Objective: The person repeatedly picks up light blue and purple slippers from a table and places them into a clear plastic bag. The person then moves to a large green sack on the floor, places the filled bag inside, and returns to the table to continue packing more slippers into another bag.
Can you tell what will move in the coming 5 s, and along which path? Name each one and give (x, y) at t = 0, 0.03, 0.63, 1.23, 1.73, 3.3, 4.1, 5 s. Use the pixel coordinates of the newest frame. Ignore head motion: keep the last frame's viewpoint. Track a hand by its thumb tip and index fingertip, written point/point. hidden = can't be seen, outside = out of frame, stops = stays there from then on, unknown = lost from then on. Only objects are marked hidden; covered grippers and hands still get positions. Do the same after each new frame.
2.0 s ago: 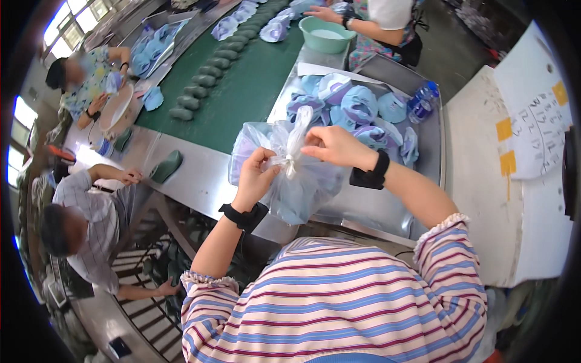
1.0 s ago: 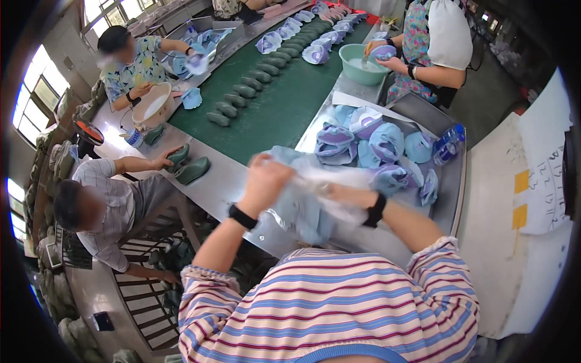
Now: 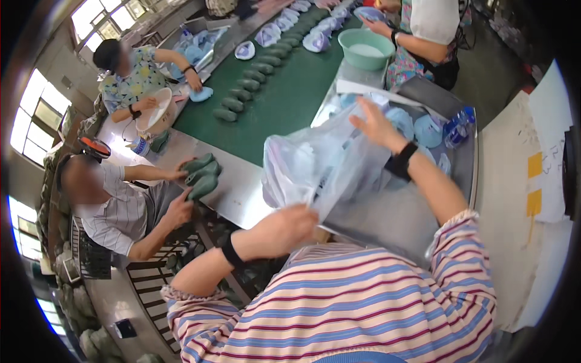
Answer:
clear plastic bag: (320, 168) (318, 172) (304, 170) (320, 180) (316, 183) (289, 172) stops
blue and purple shoe upper: hidden hidden hidden hidden (300, 185) (285, 198) (244, 172) (363, 117)
left hand: (294, 225)/(294, 219) (294, 243)/(294, 239) (268, 163)/(251, 141) (286, 196)/(286, 178) (253, 190)/(259, 191) (284, 216)/(287, 184) (244, 202)/(232, 199) (304, 203)/(309, 179)
right hand: (348, 127)/(353, 100) (351, 128)/(357, 97) (363, 189)/(348, 167) (364, 162)/(351, 145) (321, 140)/(322, 139) unknown

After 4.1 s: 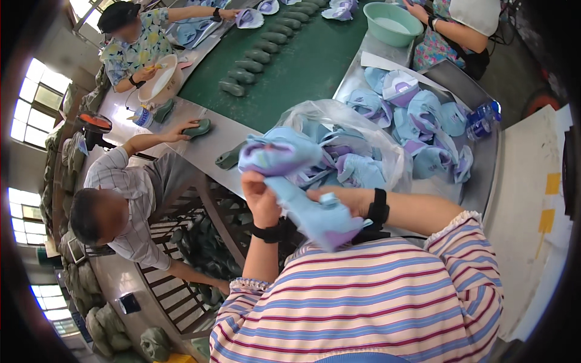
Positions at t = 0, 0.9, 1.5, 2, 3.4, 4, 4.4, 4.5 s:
clear plastic bag: (340, 150) (340, 150) (354, 168) (342, 156) stops
blue and purple shoe upper: (280, 152) (424, 108) (424, 108) (424, 108) (424, 108) hidden hidden hidden
stack of blue and purple shoe uppers: hidden (356, 172) (306, 135) (328, 123) (444, 118) (422, 111) hidden hidden
stack of blue and purple shoe uppers: hidden hidden hidden hidden (317, 122) (290, 148) (296, 127) (315, 136)
left hand: (269, 182)/(255, 178) (332, 184)/(340, 159) (303, 148)/(299, 128) (299, 120)/(315, 117) (312, 116)/(300, 107) (285, 138)/(269, 130) (298, 112)/(297, 114) (318, 117)/(320, 127)
right hand: (307, 190)/(295, 205) (453, 94)/(455, 81) (415, 200)/(390, 180) (367, 162)/(371, 136) (456, 116)/(453, 100) (373, 131)/(365, 120) (377, 118)/(362, 101) (370, 124)/(354, 103)

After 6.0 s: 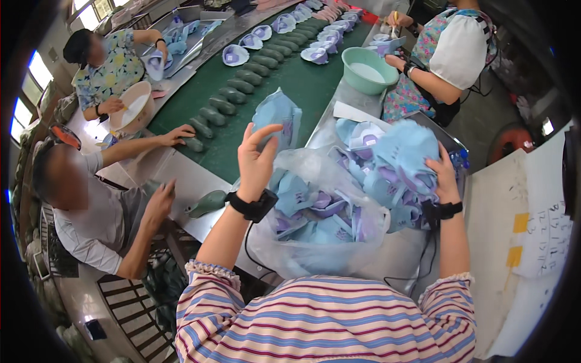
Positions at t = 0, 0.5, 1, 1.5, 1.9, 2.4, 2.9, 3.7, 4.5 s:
stack of blue and purple shoe uppers: (277, 120) (311, 152) (186, 98) (176, 103) stops
stack of blue and purple shoe uppers: (407, 156) (389, 178) stops
stack of blue and purple shoe uppers: hidden hidden hidden (294, 196) (271, 197) (309, 222) (435, 197) (431, 210) (431, 210)
stack of blue and purple shoe uppers: hidden hidden hidden hidden hidden hidden (284, 219) (266, 192) (284, 177)
left hand: (276, 140)/(280, 128) (304, 139)/(300, 136) (242, 126)/(240, 109) (283, 190)/(269, 167) (268, 187)/(266, 181) (289, 192)/(290, 189) (284, 235)/(281, 224) (258, 192)/(256, 183) (267, 174)/(262, 163)
right hand: (427, 161)/(434, 140) (342, 168)/(351, 127) (327, 214)/(322, 209) (319, 200)/(316, 176) (312, 224)/(308, 208) (340, 225)/(336, 211) (455, 192)/(454, 179) (325, 223)/(315, 212) (318, 178)/(321, 149)

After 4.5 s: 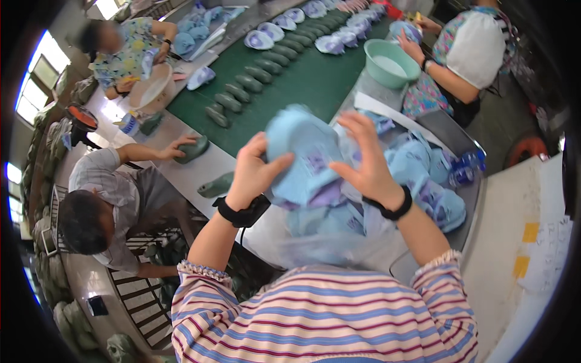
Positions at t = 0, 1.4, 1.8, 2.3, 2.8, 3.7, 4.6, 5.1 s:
clear plastic bag: (318, 218) (331, 209) (319, 209) (341, 202) (346, 216) (382, 243) stops
stack of blue and purple shoe uppers: (304, 159) (199, 81) (199, 81) (199, 81) (199, 81) (199, 81) hidden hidden
stack of blue and purple shoe uppers: hidden (416, 183) (416, 183) (416, 183) (416, 183) (399, 177) (452, 200) (364, 229)
blue and purple shoe upper: hidden hidden hidden (342, 194) (346, 191) (311, 168) hidden hidden
left hand: (288, 155)/(283, 144) (337, 198)/(336, 177) (340, 205)/(339, 192) (353, 201)/(335, 185) (320, 215)/(334, 199) (307, 177)/(302, 159) (344, 225)/(349, 218) (388, 242)/(402, 246)
right hand: (339, 163)/(343, 134) (367, 190)/(367, 169) (352, 216)/(346, 193) (383, 176)/(386, 165) (366, 192)/(374, 178) (412, 207)/(414, 182) (467, 212)/(470, 201) (405, 222)/(390, 212)

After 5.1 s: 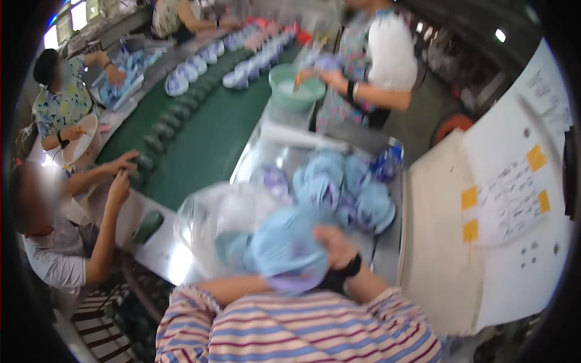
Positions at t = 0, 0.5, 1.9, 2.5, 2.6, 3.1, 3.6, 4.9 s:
stack of blue and purple shoe uppers: (290, 247) (312, 220) (364, 203) hidden hidden hidden hidden hidden
blue and purple shoe upper: hidden hidden (284, 237) (328, 234) (283, 237) (323, 217) (268, 233) hidden
blue and purple shoe upper: hidden hidden hidden (272, 235) (267, 230) (225, 186) (248, 199) (207, 232)
left hand: (315, 253)/(332, 254) (309, 242)/(314, 219) (274, 230)/(288, 220) (271, 227)/(261, 213) (272, 231)/(270, 215) (209, 203)/(207, 189) (230, 207)/(234, 199) (185, 254)/(183, 240)
right hand: (322, 230)/(307, 223) (332, 214)/(320, 210) (376, 201)/(372, 196) (329, 220)/(316, 211) (304, 220)/(293, 216) (341, 206)/(323, 199) (291, 220)/(280, 208) (286, 270)/(276, 267)

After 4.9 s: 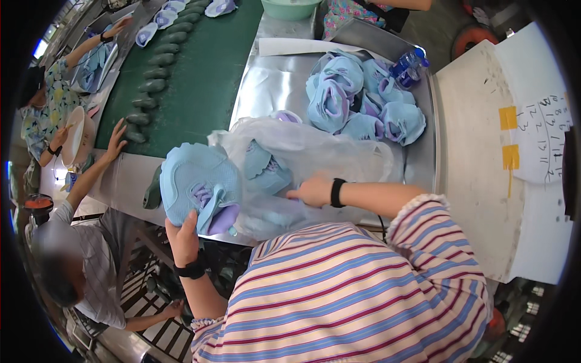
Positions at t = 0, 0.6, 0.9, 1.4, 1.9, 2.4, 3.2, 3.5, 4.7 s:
clear plastic bag: (300, 172) (300, 172) (300, 172) (300, 172) (300, 172) (287, 162) (287, 159) (292, 174) (292, 174)
blue and purple shoe upper: (200, 186) (216, 148) (213, 125) (135, 121) (110, 85) (133, 71) stops
blue and purple shoe upper: hidden (311, 125) (286, 122) (141, 119) (96, 122) (107, 128) stops
blue and purple shoe upper: (266, 168) (266, 168) (266, 168) (266, 168) (266, 168) (267, 155) (267, 144) (268, 139) (388, 103)
blue and purple shoe upper: hidden hidden hidden hidden hidden hidden (266, 184) (220, 161) hidden
left hand: (191, 214)/(187, 199) (203, 174)/(205, 159) (218, 154)/(224, 142) (126, 136)/(125, 136) (159, 95)/(162, 88) (258, 173)/(249, 147) (251, 170)/(259, 172) (229, 160)/(230, 166) (246, 173)/(230, 159)
right hand: (310, 198)/(298, 196) (350, 117)/(345, 112) (337, 112)/(318, 98) (313, 177)/(305, 168) (313, 172)/(307, 164) (287, 128)/(281, 116) (287, 120)/(279, 119) (295, 138)/(290, 119) (278, 185)/(268, 172)

